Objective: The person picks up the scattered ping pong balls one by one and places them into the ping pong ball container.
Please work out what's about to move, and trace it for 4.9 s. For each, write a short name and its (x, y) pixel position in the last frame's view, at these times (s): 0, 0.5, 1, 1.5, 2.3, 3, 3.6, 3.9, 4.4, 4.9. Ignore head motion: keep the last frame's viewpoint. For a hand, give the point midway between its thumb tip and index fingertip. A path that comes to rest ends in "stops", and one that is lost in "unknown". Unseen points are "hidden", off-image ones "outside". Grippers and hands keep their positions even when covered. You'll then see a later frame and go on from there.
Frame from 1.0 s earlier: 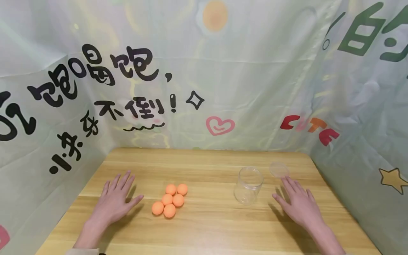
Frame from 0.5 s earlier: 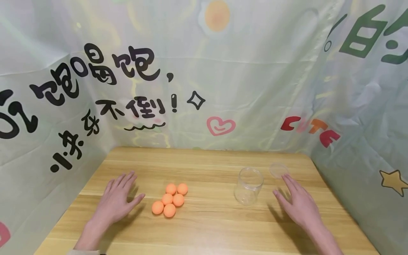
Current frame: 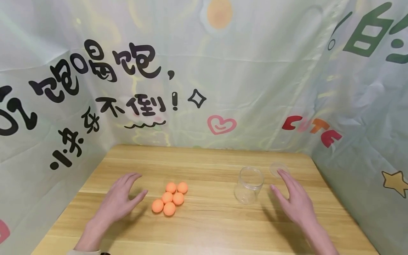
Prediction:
orange ping pong ball: (157, 206) (157, 206) (157, 206) (157, 206) (158, 205) (158, 206) (157, 206) (156, 204) (156, 201) (160, 194)
left hand: (147, 184) (151, 187) (155, 191) (161, 199) (162, 204) (162, 208) (162, 208) (160, 206) (159, 203) (162, 196)
right hand: (279, 179) (269, 176) (261, 178) (259, 181) stops

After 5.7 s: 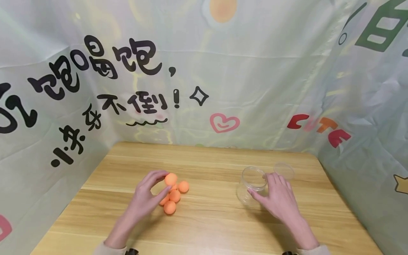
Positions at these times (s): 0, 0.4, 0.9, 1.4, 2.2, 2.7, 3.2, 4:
orange ping pong ball: (171, 180) (178, 176) (188, 173) (198, 171) (213, 167) (223, 165) (231, 165) (244, 169)
left hand: (174, 183) (180, 180) (191, 175) (202, 173) (217, 169) (227, 166) (236, 167) (249, 170)

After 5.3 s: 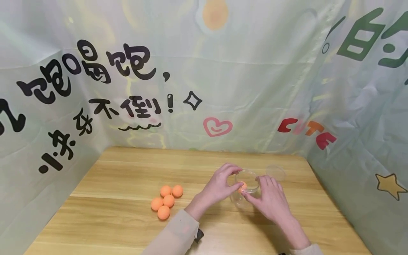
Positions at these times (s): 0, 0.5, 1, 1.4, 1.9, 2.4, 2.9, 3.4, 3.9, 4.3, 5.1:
left hand: (247, 178) (245, 177) (238, 175) (229, 175) (216, 178) (204, 182) (193, 184) (180, 189) (170, 191) (165, 194) (164, 203)

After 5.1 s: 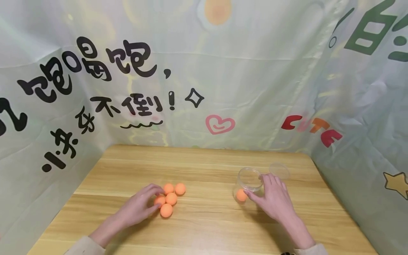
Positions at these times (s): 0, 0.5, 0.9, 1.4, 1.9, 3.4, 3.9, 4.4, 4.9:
orange ping pong ball: (160, 201) (159, 202) (158, 202) (155, 199) (153, 193) (170, 174) (182, 170) (192, 167) (203, 165)
left hand: (166, 201) (166, 203) (165, 204) (160, 201) (157, 194) (173, 175) (185, 172) (196, 169) (207, 167)

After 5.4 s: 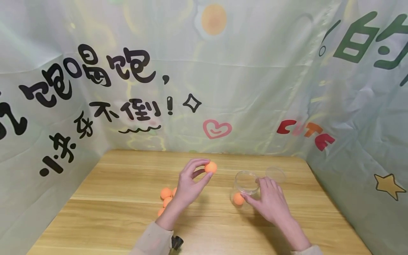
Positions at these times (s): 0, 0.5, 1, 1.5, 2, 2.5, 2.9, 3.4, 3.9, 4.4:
orange ping pong ball: (211, 168) (222, 168) (234, 171) (241, 174) (244, 177) (244, 178) (244, 190) stops
left hand: (215, 169) (227, 169) (239, 172) (247, 175) (251, 178) (250, 179) (250, 178) (248, 175) (242, 171) (230, 171)

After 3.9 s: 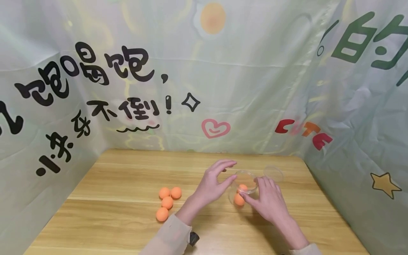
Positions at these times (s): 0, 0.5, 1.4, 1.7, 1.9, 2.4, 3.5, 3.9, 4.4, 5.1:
left hand: (241, 170) (229, 170) (206, 176) (197, 179) (191, 181) (180, 190) (170, 212) (170, 215) (169, 219) (169, 219)

